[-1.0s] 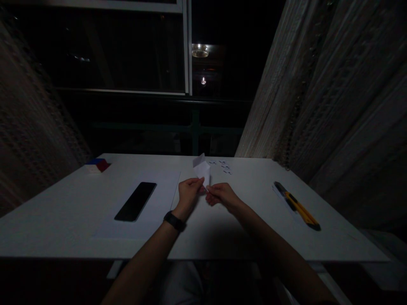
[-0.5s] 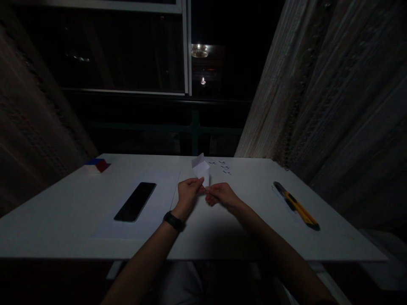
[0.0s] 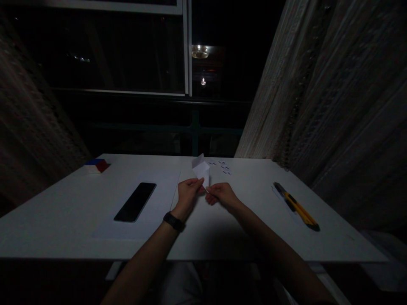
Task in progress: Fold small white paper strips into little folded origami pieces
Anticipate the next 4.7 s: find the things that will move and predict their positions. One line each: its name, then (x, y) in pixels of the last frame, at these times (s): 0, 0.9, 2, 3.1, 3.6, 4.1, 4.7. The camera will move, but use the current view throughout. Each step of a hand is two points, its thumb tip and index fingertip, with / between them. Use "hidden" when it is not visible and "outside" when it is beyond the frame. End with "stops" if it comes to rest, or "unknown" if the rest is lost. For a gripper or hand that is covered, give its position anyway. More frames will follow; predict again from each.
white folded origami paper: (202, 172) (207, 172) (213, 176) (221, 172) (221, 175) (221, 174) (212, 181)
left hand: (205, 179)/(203, 186) (208, 183)/(204, 184) (211, 187)/(209, 189) (207, 184)/(210, 178) (205, 183)/(208, 177) (206, 184)/(210, 176) (207, 181)/(205, 182)
right hand: (206, 188)/(207, 194) (207, 187)/(207, 192) (214, 187)/(215, 189) (213, 180)/(214, 185) (215, 179)/(214, 179) (216, 179)/(216, 177) (212, 183)/(214, 189)

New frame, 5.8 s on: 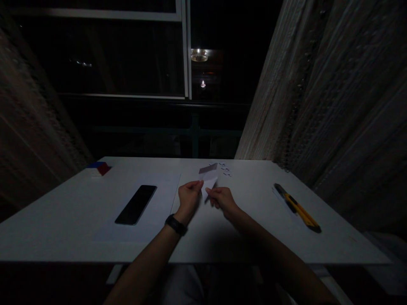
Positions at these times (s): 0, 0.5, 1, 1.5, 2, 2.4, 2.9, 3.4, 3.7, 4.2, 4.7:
left hand: (205, 182)/(203, 184) (203, 181)/(202, 183) (206, 183)/(203, 189) (206, 183)/(203, 189) (211, 187)/(207, 190) (212, 188)/(207, 191) (214, 189)/(208, 193) (214, 190)/(209, 194) (213, 189)/(209, 194) (213, 189)/(209, 193) (216, 194)/(207, 198)
right hand: (207, 188)/(209, 198) (205, 190)/(207, 198) (204, 193)/(206, 201) (205, 193)/(210, 199) (209, 192)/(215, 195) (213, 188)/(218, 191) (216, 185)/(222, 188) (219, 181)/(224, 187) (220, 178)/(222, 185) (215, 181)/(220, 190) (227, 175)/(221, 185)

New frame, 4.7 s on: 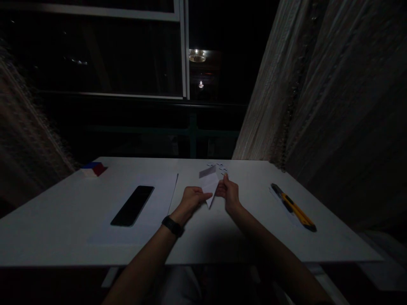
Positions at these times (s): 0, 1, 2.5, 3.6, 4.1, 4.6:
white folded origami paper: (209, 183) (197, 175) (217, 179) (208, 185) (197, 178) (189, 178)
left hand: (213, 194)/(205, 199) (203, 185)/(197, 191) (216, 198)/(214, 193) (213, 198)/(211, 200) (207, 187)/(207, 191) (202, 184)/(201, 183)
right hand: (224, 175)/(219, 185) (202, 190)/(205, 201) (224, 174)/(224, 188) (217, 185)/(223, 173) (204, 193)/(206, 198) (201, 198)/(201, 201)

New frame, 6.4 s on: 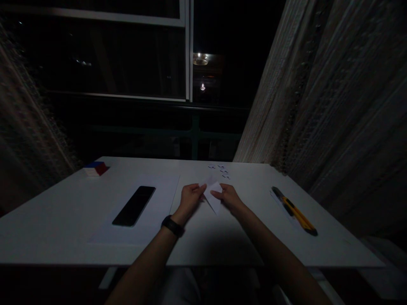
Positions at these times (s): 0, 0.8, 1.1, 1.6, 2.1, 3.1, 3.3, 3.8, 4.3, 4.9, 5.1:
white folded origami paper: (212, 193) (215, 199) (214, 196) (208, 190) (205, 185) (203, 181) (202, 179) (200, 180) (205, 184) (212, 193) (213, 191)
left hand: (208, 185)/(204, 195) (211, 192)/(215, 189) (211, 190)/(214, 188) (197, 178)/(199, 186) (207, 189)/(205, 189) (207, 189)/(208, 187) (207, 185)/(206, 186) (210, 191)/(207, 187) (207, 186)/(207, 187) (205, 182)/(205, 192) (203, 183)/(202, 186)
right hand: (212, 192)/(211, 190) (217, 195)/(215, 190) (219, 196)/(216, 190) (214, 196)/(212, 190) (214, 194)/(213, 188) (214, 186)/(215, 189) (214, 187)/(217, 186) (213, 188)/(217, 182) (214, 188)/(216, 185) (212, 192)/(217, 187) (215, 190)/(217, 182)

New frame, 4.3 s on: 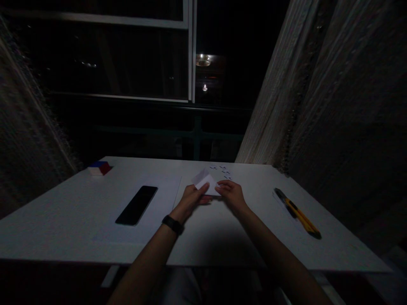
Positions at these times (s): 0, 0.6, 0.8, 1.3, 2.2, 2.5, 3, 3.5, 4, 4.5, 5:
white folded origami paper: (207, 184) (214, 194) (215, 192) (217, 193) (221, 198) (217, 192) (203, 197) (208, 199) stops
left hand: (209, 186)/(209, 187) (206, 182)/(207, 192) (205, 183)/(204, 186) (207, 186)/(205, 188) (208, 191)/(211, 185) (202, 179)/(201, 182) (204, 183)/(202, 186) (206, 184)/(204, 185) (210, 187)/(209, 188) (210, 188)/(209, 194) (206, 186)/(205, 189)
right hand: (216, 188)/(217, 185) (214, 192)/(219, 187) (217, 191)/(219, 183) (219, 192)/(217, 189) (225, 196)/(218, 189) (219, 187)/(215, 181) (209, 200)/(204, 192) (207, 202)/(209, 182) (211, 194)/(207, 185) (215, 196)/(212, 182) (207, 196)/(210, 178)

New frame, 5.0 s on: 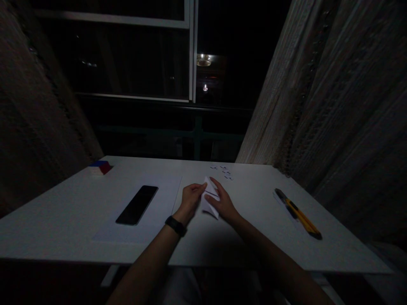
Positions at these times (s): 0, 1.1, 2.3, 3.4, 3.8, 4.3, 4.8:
left hand: (207, 186)/(205, 189) (211, 189)/(213, 185) (204, 185)/(205, 179) (207, 185)/(207, 180) stops
right hand: (207, 196)/(211, 178) (217, 185)/(218, 172) (210, 181)/(206, 181) (209, 180)/(208, 182) (211, 178)/(211, 180) stops

